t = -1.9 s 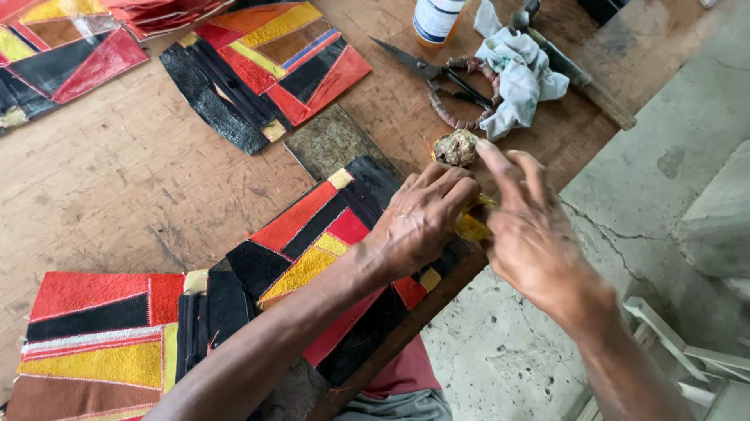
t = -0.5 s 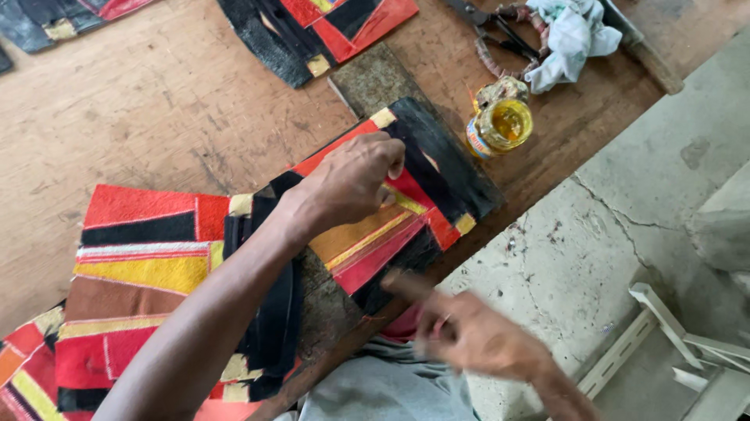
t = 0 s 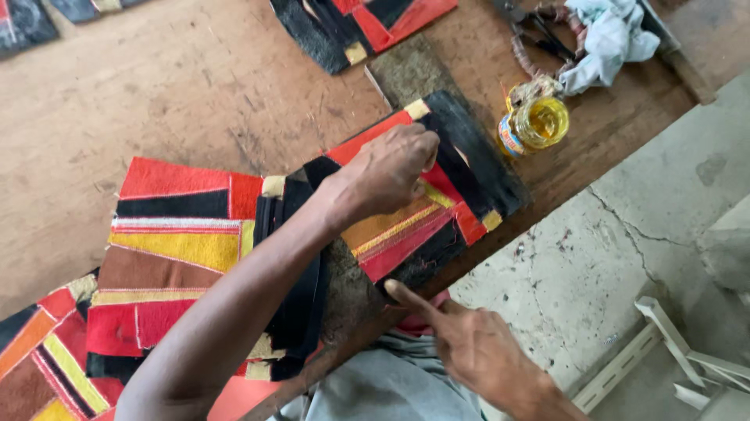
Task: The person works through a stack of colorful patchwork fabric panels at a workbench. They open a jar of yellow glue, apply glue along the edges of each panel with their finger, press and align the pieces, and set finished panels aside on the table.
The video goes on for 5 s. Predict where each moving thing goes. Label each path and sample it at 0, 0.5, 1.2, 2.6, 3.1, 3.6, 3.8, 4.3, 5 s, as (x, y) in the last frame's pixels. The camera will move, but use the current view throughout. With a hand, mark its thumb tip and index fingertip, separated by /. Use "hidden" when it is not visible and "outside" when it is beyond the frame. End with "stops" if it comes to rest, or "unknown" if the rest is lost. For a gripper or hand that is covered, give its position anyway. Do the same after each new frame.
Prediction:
patchwork panel with yellow V and black corner: (410, 199) (413, 194) (419, 194) (416, 186) (416, 186) (411, 181) (412, 185) stops
left hand: (418, 187)/(420, 167) (416, 187)/(420, 165) (417, 183)/(390, 118) (512, 161)/(529, 102) (478, 155)/(499, 103) (418, 224)/(444, 179) (416, 228)/(441, 183) (418, 227)/(443, 183) (510, 162)/(525, 75)
right hand: (443, 322)/(403, 270) (439, 329)/(415, 272) (474, 297)/(470, 251) (571, 158)/(549, 147) (648, 256)/(697, 175) (500, 303)/(503, 230) (453, 337)/(437, 272) (428, 330)/(430, 266) (555, 248)/(569, 193)

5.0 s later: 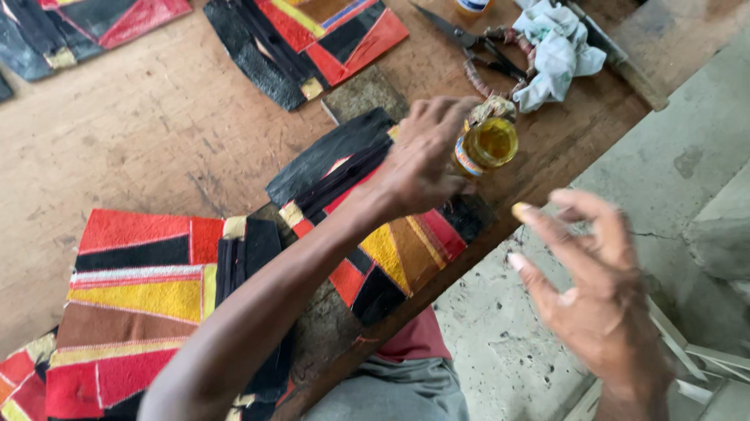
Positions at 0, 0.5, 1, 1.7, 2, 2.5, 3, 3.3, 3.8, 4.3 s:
small glass jar of yellow glue: (485, 146) (498, 182) (515, 180) (483, 148) stops
left hand: (470, 183)/(473, 101) (488, 197)/(504, 163) (501, 185)/(521, 161) (425, 159)/(450, 139) (362, 212)/(396, 206) (369, 211)/(394, 205) (372, 211)/(392, 205) (376, 206)/(392, 203) stops
right hand: (518, 267)/(523, 214) (508, 233)/(507, 201) (528, 204)/(513, 153) (493, 295)/(490, 209) (456, 315)/(444, 236) (425, 353)/(404, 278) (418, 359)/(388, 283) (421, 350)/(382, 290) (462, 320)/(448, 281) (471, 327)/(444, 264)

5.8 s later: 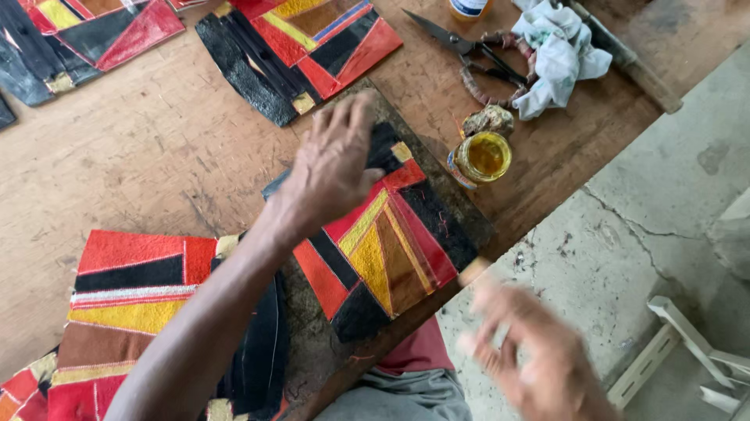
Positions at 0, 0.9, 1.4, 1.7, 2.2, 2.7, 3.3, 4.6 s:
small glass jar of yellow glue: (479, 159) (488, 182) (491, 186) (508, 203) (510, 211) (486, 162) (483, 152) (483, 152)
patchwork panel with yellow V and black corner: (369, 232) (383, 257) (390, 263) (390, 263) (390, 263) (390, 263) (382, 258) (380, 234)
left hand: (374, 168)/(368, 91) (318, 255)/(255, 210) (476, 208)/(512, 157) (483, 201)/(516, 177) (486, 215)/(518, 179) (475, 186)/(488, 142) (369, 228)/(333, 184) (362, 199)/(330, 169)
right hand: (463, 339)/(471, 284) (489, 215)/(537, 127) (512, 217)/(526, 153) (537, 233)/(526, 225) (520, 230)/(514, 221) (595, 223)/(580, 193) (501, 334)/(497, 253) (438, 373)/(419, 308)

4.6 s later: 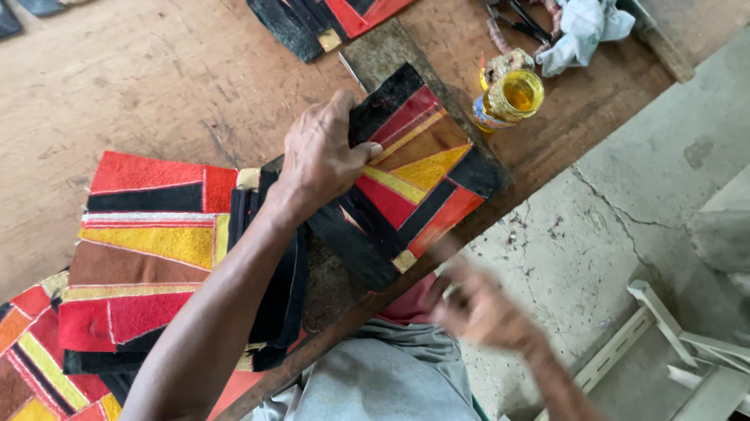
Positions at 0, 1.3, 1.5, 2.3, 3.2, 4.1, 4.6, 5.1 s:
left hand: (379, 148)/(350, 114) (381, 146)/(356, 112) (377, 148)/(362, 95) (392, 177)/(379, 117) (392, 177)/(377, 118) (392, 179)/(377, 122) (388, 182)/(378, 119) (395, 177)/(389, 106)
right hand: (443, 324)/(426, 263) (418, 324)/(417, 250) (417, 322)/(408, 242) (482, 255)/(453, 199) (515, 229)/(502, 173) (434, 295)/(429, 229) (547, 169)/(542, 118) (505, 153)/(492, 129)

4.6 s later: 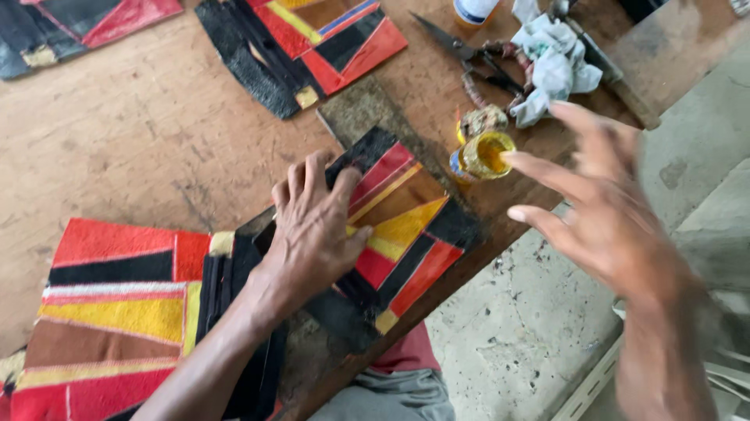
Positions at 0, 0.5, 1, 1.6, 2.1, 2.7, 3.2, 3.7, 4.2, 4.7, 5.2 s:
patchwork panel with yellow V and black corner: (375, 234) (381, 231) (380, 234) (377, 229) (374, 241) (139, 100) (146, 130) (169, 108) (142, 119) stops
patchwork panel with white stripe: (152, 327) (152, 327) (152, 327) (152, 327) (152, 327) (152, 327) (152, 327) (152, 327) (172, 332) (199, 297) (299, 261)
left hand: (367, 234)/(355, 174) (374, 228)/(366, 160) (339, 253)/(309, 179) (341, 248)/(307, 186) (346, 308)/(326, 235) (78, 201)/(12, 139) (83, 150)/(72, 134) (104, 129)/(61, 113) (134, 274)/(84, 251) (103, 241)/(71, 193) (458, 190)/(467, 113)
right hand: (523, 221)/(516, 173) (482, 201)/(470, 178) (506, 304)/(502, 242) (406, 376)/(370, 314) (448, 307)/(446, 241) (425, 317)/(429, 285) (327, 278)/(307, 241) (312, 275)/(289, 232) (276, 302)/(256, 194) (346, 307)/(381, 223) (482, 269)/(510, 210)

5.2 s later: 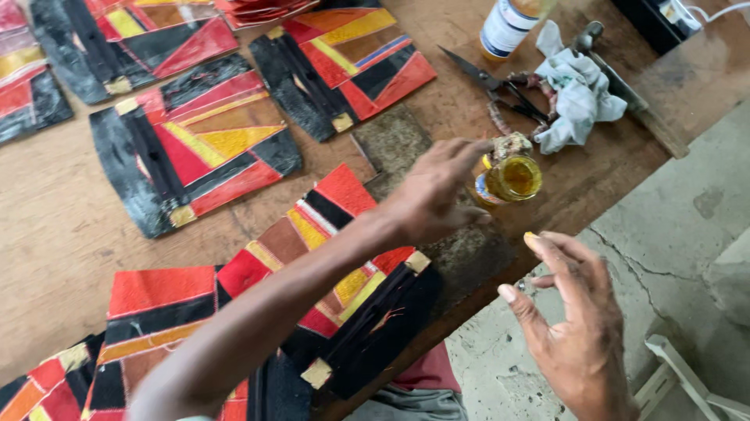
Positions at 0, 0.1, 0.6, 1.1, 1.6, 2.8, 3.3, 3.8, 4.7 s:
small glass jar of yellow glue: (507, 180) (511, 181) (517, 215) (533, 213) (516, 185) (510, 183) stops
patchwork panel with white stripe: (328, 281) (328, 281) (328, 281) (328, 281) (328, 281) (399, 231) (395, 231) (391, 232) (389, 240)
left hand: (481, 215)/(491, 142) (499, 205)/(521, 145) (502, 225)/(525, 189) (514, 226)/(547, 194) (498, 212)/(521, 158) (402, 183)/(376, 153) (404, 188)/(385, 168) (405, 223)/(379, 170) (415, 247)/(411, 177)
right hand: (505, 293)/(533, 236) (522, 288)/(548, 239) (526, 280)/(528, 232) (541, 239)/(544, 184) (552, 245)/(539, 211) (498, 329)/(495, 261) (475, 368)/(462, 310) (444, 380)/(445, 301) (492, 327)/(494, 250)

